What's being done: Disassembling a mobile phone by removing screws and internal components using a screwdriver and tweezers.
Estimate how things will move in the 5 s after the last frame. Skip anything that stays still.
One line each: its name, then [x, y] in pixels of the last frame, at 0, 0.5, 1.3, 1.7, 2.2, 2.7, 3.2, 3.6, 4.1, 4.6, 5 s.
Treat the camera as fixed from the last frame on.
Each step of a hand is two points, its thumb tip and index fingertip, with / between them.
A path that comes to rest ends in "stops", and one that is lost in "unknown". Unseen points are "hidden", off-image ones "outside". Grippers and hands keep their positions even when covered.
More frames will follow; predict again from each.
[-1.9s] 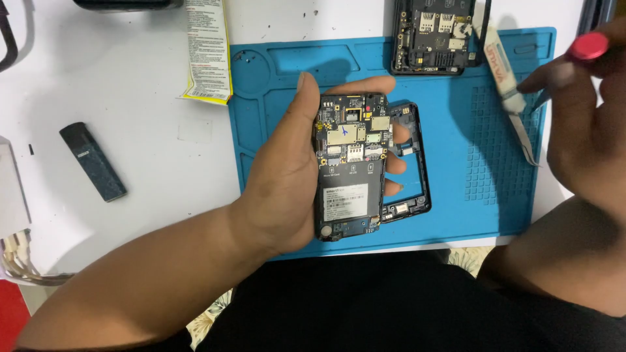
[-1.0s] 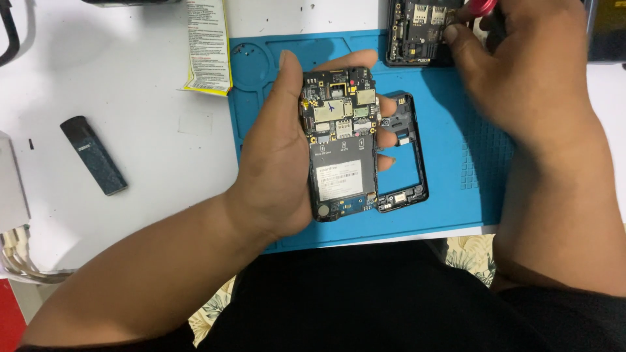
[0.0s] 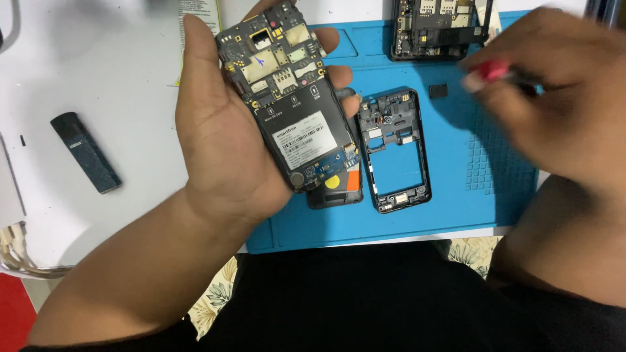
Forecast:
black phone chassis with white label: [289, 98] [351, 152] [362, 166] [361, 167] [358, 166] [358, 166] [358, 168] [364, 165] [367, 164] stops
phone motherboard: [270, 56] [351, 115] [365, 130] [363, 131] [360, 130] [363, 133] [363, 137] [368, 135] [371, 134] stops
silver screwdriver with red cap: [511, 75] [531, 188] [488, 214] [484, 211] [471, 213] [459, 226] [455, 245] [444, 255] [441, 260] [448, 258] [452, 252]
left hand: [192, 29]/[291, 11] [291, 69]/[386, 60] [313, 87]/[399, 79] [310, 91]/[395, 81] [307, 93]/[391, 81] [307, 97]/[392, 84] [308, 101]/[397, 91] [314, 105]/[401, 88] [318, 103]/[403, 88] [320, 97]/[405, 88] [320, 95]/[406, 86]
right hand: [486, 80]/[479, 77] [510, 170]/[493, 172] [425, 182]/[464, 191] [448, 195]/[447, 198] [486, 221]/[413, 183] [466, 260]/[447, 192] [423, 249]/[424, 214] [423, 267]/[428, 222] [448, 279]/[423, 229] [432, 276]/[421, 231] [426, 268]/[425, 225]

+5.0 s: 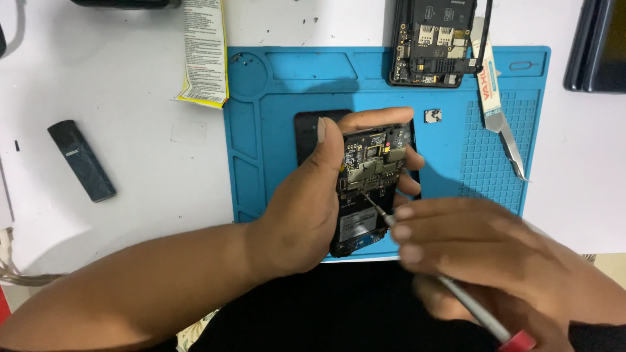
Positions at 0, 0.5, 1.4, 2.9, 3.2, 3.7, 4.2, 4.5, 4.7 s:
black phone chassis with white label: [368, 189] [363, 187] [357, 187] [305, 134] [312, 141] [360, 190] [366, 201] stops
phone motherboard: [373, 161] [367, 155] [357, 152] [290, 97] [301, 102] [363, 158] [375, 169] stops
silver screwdriver with red cap: [445, 281] [462, 247] [469, 200] [422, 139] [455, 114] [447, 151] [455, 138] [452, 138] [450, 140]
left hand: [324, 125]/[405, 116] [318, 120]/[398, 109] [311, 117]/[387, 105] [216, 76]/[304, 43] [230, 76]/[319, 51] [317, 109]/[405, 110] [339, 118]/[414, 123] stops
right hand: [420, 295]/[420, 254] [432, 262]/[456, 222] [432, 196]/[420, 186] [417, 148]/[426, 136] [452, 125]/[448, 112] [412, 156]/[411, 126] [412, 155]/[423, 147] [416, 153]/[424, 159] [420, 156]/[423, 153]

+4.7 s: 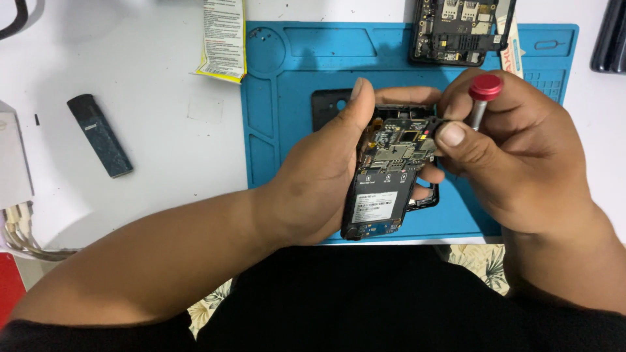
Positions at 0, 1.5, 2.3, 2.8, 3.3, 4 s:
black phone chassis with white label: [384, 174] [378, 162] [370, 150] [359, 137] [353, 136] [359, 132]
phone motherboard: [402, 143] [426, 128] [470, 118] [498, 165] [530, 186] [493, 160]
silver screwdriver with red cap: [478, 110] [510, 97] [546, 85] [583, 120] [577, 110] [570, 96]
left hand: [366, 86]/[436, 100] [342, 69]/[425, 78] [316, 55]/[419, 56] [285, 46]/[399, 35] [263, 43]/[401, 25] [326, 66]/[396, 49]
right hand: [446, 127]/[449, 125] [474, 119]/[478, 108] [499, 104]/[487, 84] [509, 154]/[539, 125] [572, 154]/[543, 137] [529, 136]/[520, 114]

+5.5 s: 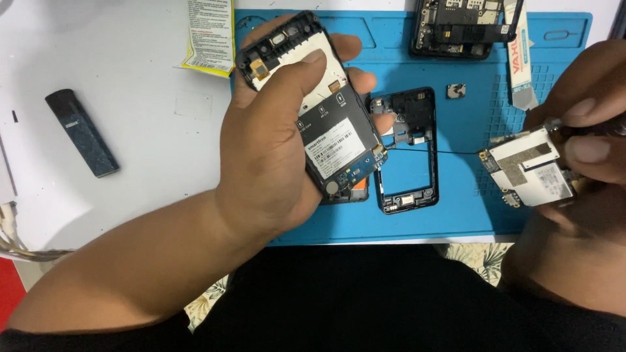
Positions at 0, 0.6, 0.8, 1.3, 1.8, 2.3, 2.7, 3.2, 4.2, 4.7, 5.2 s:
black phone chassis with white label: [311, 106] [304, 101] [291, 86] [304, 94] [313, 102] [326, 106] [334, 102] [342, 95] [356, 110] [363, 118] [391, 81]
phone motherboard: [529, 168] [527, 171] [499, 149] [426, 145] [416, 131] [423, 129] [423, 129] [423, 129] [437, 136] [441, 157] [413, 146]
silver screwdriver with red cap: [599, 128] [596, 132] [586, 100] [477, 116] [453, 109] [546, 64] [554, 48] [555, 42] outside stops
left hand: [319, 61]/[319, 40] [309, 53]/[303, 33] [272, 34]/[324, 25] [269, 26]/[316, 23] [277, 33]/[333, 33] [284, 35]/[346, 31] [272, 18]/[360, 29] [337, 39]/[356, 46] [357, 84]/outside [364, 110]/[358, 28] [438, 154]/[438, 104]
right hand: [535, 186]/[570, 132] [536, 174]/[526, 126] [521, 126]/[538, 94] [426, 136]/[427, 113] [419, 113]/[420, 100] [510, 69]/[520, 63] [532, 50]/[575, 91] [540, 64]/[557, 70] [474, 147]/[477, 121] [487, 154]/[476, 126] [501, 120]/[497, 88]

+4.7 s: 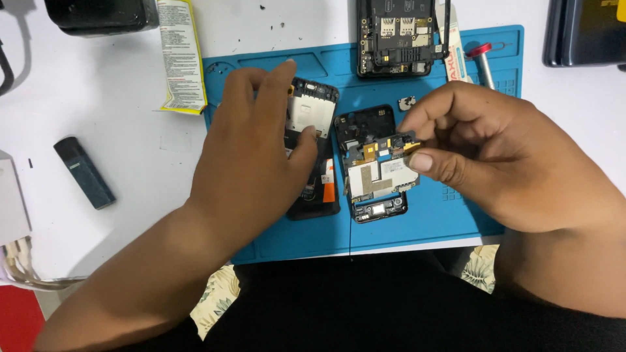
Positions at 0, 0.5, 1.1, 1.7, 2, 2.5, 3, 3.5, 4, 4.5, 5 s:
black phone chassis with white label: [304, 140] [299, 109] stops
phone motherboard: [382, 168] [355, 160] [341, 138] [351, 144] [349, 146] [351, 151] [355, 161] [361, 172] [366, 180] [366, 184] [362, 178]
curved metal tweezers: hidden hidden [472, 95] [515, 71] [557, 46] [489, 130] [487, 134] [487, 118] [484, 109] [484, 105] [484, 122]
tiny camera module: hidden hidden hidden hidden hidden [361, 131] [366, 140] [376, 156] [382, 165] [382, 164] [377, 155]
left hand: [308, 132]/[290, 66] [364, 166]/[367, 122] [349, 152]/[349, 100] [355, 161]/[356, 104] [353, 160]/[357, 105] [350, 169]/[360, 106] [351, 176]/[364, 113] [352, 186]/[373, 129] [358, 196]/[381, 142] [358, 195]/[381, 142] [356, 187]/[375, 137]
right hand: [414, 162]/[402, 138] [418, 131]/[412, 104] [484, 102]/[500, 103] [518, 102]/[536, 99] [560, 57]/[553, 31] [474, 134]/[483, 114] [463, 142]/[471, 120] [458, 133]/[462, 116] [461, 133]/[460, 114] [460, 130]/[458, 114] [457, 133]/[461, 124]

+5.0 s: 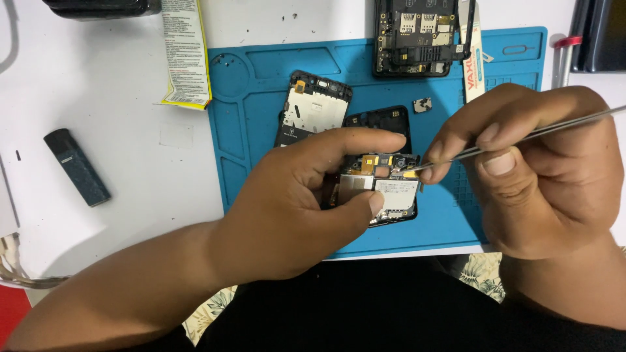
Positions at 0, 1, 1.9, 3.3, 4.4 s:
phone motherboard: [379, 186] [378, 183] [384, 192] [331, 119] [378, 156]
curved metal tweezers: [523, 135] [523, 162] [524, 169] [518, 97] [453, 126]
tiny camera module: [399, 163] [399, 161] [405, 174] [417, 120] hidden
left hand: [376, 197]/[397, 144] [379, 196]/[396, 140] [380, 208]/[401, 150] [338, 139]/[332, 75] [372, 176]/[388, 116]
right hand: [491, 145]/[497, 135] [500, 163]/[506, 151] [530, 180]/[515, 155] [508, 104]/[502, 87] [410, 154]/[405, 123]

